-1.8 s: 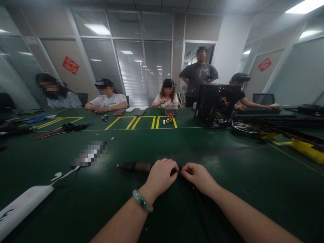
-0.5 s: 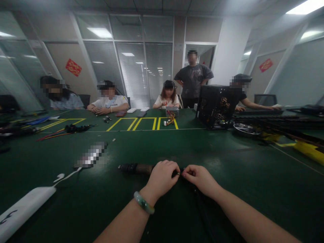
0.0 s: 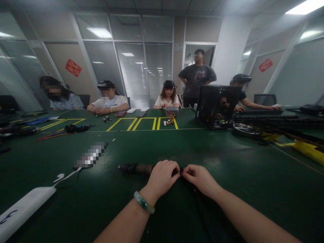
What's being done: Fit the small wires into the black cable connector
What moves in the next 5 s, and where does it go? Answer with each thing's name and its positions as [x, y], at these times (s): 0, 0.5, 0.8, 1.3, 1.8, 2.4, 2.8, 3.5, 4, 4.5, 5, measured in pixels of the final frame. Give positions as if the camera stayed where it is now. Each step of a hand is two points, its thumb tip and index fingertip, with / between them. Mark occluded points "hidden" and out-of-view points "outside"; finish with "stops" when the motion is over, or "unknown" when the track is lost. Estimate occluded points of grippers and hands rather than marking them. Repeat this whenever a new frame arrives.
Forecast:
black and brown corded electric screwdriver: [151, 169] [151, 169] [151, 169] [151, 169] [151, 169] [151, 169] [151, 169] [150, 170] [147, 178] stops
left hand: [179, 176]/[179, 172] [178, 175]/[179, 172] [179, 175]/[179, 172] [179, 176]/[179, 173] [179, 175]/[179, 172] [178, 174]/[179, 173] [180, 176]/[179, 172] [180, 177]/[177, 171] [179, 182]/[179, 176] [179, 181]/[180, 180] [180, 181]/[180, 180]
right hand: [184, 174]/[183, 176] [184, 174]/[183, 176] [184, 174]/[183, 176] [184, 174]/[183, 176] [184, 174]/[183, 176] [184, 174]/[183, 176] [184, 174]/[183, 176] [185, 176]/[184, 178] [185, 179]/[184, 181] stops

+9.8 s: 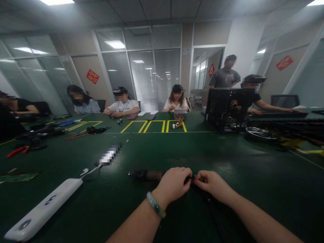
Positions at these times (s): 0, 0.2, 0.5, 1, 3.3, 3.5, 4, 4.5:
left hand: [190, 182]/[191, 179] [190, 183]/[190, 180] [190, 182]/[190, 181] [190, 183]/[190, 181] [108, 146]/[86, 146] [131, 141]/[122, 134] [187, 183]/[188, 175] [190, 182]/[190, 180]

